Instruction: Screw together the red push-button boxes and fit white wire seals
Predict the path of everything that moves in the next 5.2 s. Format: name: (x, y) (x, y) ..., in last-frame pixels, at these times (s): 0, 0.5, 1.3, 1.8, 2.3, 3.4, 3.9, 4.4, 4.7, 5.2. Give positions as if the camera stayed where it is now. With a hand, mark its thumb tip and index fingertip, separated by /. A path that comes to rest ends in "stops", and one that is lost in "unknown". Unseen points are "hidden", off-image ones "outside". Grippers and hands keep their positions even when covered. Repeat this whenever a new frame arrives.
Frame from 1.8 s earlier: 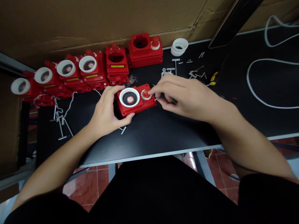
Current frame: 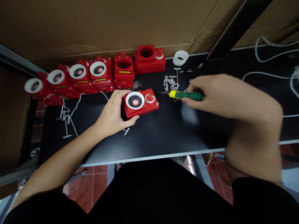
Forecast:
green and yellow screwdriver: (181, 95) (205, 66) (199, 71) (196, 75) (188, 80) (189, 73) (188, 78) (186, 77) (178, 72) (185, 79)
right hand: (182, 101)/(192, 99) (201, 62)/(199, 64) (195, 67)/(190, 65) (190, 76)/(188, 73) (175, 93)/(183, 46) (169, 85)/(169, 75) (167, 102)/(159, 94) (168, 98)/(179, 74) (166, 98)/(153, 80) (159, 106)/(169, 77)

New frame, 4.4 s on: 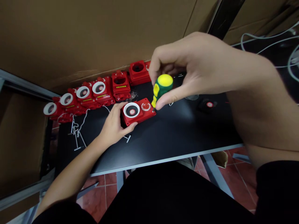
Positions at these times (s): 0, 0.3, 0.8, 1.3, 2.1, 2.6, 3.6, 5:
green and yellow screwdriver: (161, 90) (154, 88) (160, 92) (165, 89) (165, 94) (165, 91) (162, 89) (161, 91)
right hand: (151, 107)/(159, 87) (148, 109)/(138, 94) (144, 116)/(152, 90) (145, 111)/(154, 89) (165, 105)/(151, 103) (153, 106)/(147, 99) (147, 104)/(157, 91) (148, 108)/(148, 88)

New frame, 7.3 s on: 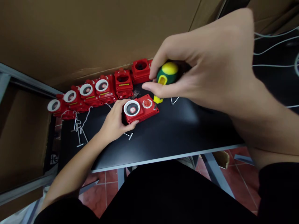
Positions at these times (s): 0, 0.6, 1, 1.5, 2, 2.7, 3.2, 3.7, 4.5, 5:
red push-button box with white ring: (140, 110) (142, 112) (139, 112) (136, 114) (137, 114) (137, 114) (137, 115) (138, 114) (141, 116) (142, 117)
green and yellow screwdriver: (165, 79) (177, 79) (174, 107) (168, 119) stops
small silver screw: hidden hidden hidden hidden hidden hidden hidden hidden (167, 94) (156, 106)
left hand: (137, 120)/(131, 102) (138, 124)/(135, 106) (135, 124)/(129, 101) (132, 123)/(128, 107) (132, 123)/(128, 108) (132, 122)/(129, 108) (132, 123)/(129, 108) (133, 124)/(129, 109) (136, 128)/(130, 103) (137, 128)/(134, 108)
right hand: (136, 88)/(152, 78) (141, 80)/(161, 79) (160, 96)/(168, 100) (171, 121)/(168, 118) (185, 76)/(181, 80) (205, 79)/(198, 79) (204, 79)/(196, 80) (200, 84)/(195, 82) (172, 94)/(167, 98) (160, 106)/(155, 110)

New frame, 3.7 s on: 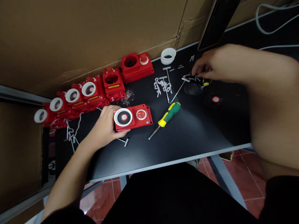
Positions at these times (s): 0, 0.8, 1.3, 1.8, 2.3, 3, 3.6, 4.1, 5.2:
red push-button box with white ring: (133, 118) (136, 120) (137, 121) (137, 120) (136, 119) (131, 126) (136, 119) (137, 127) (140, 123)
green and yellow screwdriver: (167, 118) (167, 118) (167, 118) (167, 118) (167, 118) (170, 116) (117, 70) hidden (169, 85)
small silver screw: hidden (160, 98) (149, 112) (145, 116) (145, 120) (150, 143) stops
left hand: (129, 128)/(123, 112) (132, 133)/(123, 106) (132, 134)/(127, 111) (134, 132)/(128, 112) (135, 134)/(129, 109) (122, 130)/(126, 108) (120, 120)/(128, 105) (134, 144)/(123, 108) (144, 141)/(127, 108)
right hand: (199, 76)/(193, 75) (166, 94)/(162, 99) (154, 109)/(150, 113) (152, 113)/(149, 116) (155, 112)/(147, 116) (174, 121)/(170, 120) unknown

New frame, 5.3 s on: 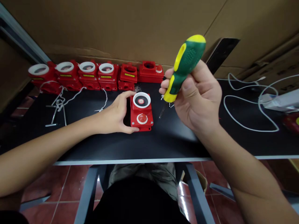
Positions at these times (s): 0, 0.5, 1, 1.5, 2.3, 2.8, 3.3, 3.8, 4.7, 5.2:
green and yellow screwdriver: (182, 72) (175, 83) (174, 84) (176, 90) (177, 91) (167, 102) (167, 93) (165, 94) (175, 91) (166, 97)
left hand: (137, 134)/(137, 94) (138, 134)/(139, 94) (138, 134)/(139, 94) (138, 134)/(139, 95) (143, 129)/(144, 101) (135, 127)/(144, 104) (135, 128)/(141, 106) (135, 128)/(143, 103) stops
right hand: (182, 75)/(178, 60) (169, 90)/(172, 70) (169, 93)/(173, 71) (170, 106)/(173, 75) (152, 117)/(164, 97) (164, 123)/(159, 113) (155, 120)/(153, 98) (144, 109)/(163, 91) (168, 108)/(160, 89) (152, 99)/(161, 94)

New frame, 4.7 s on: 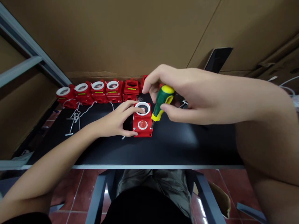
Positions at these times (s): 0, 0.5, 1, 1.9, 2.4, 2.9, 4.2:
right hand: (156, 117)/(147, 103) (145, 111)/(154, 105) (165, 110)/(152, 112) (148, 109)/(161, 101) (162, 107)/(145, 112) (157, 113)/(161, 103) (161, 112)/(151, 109)

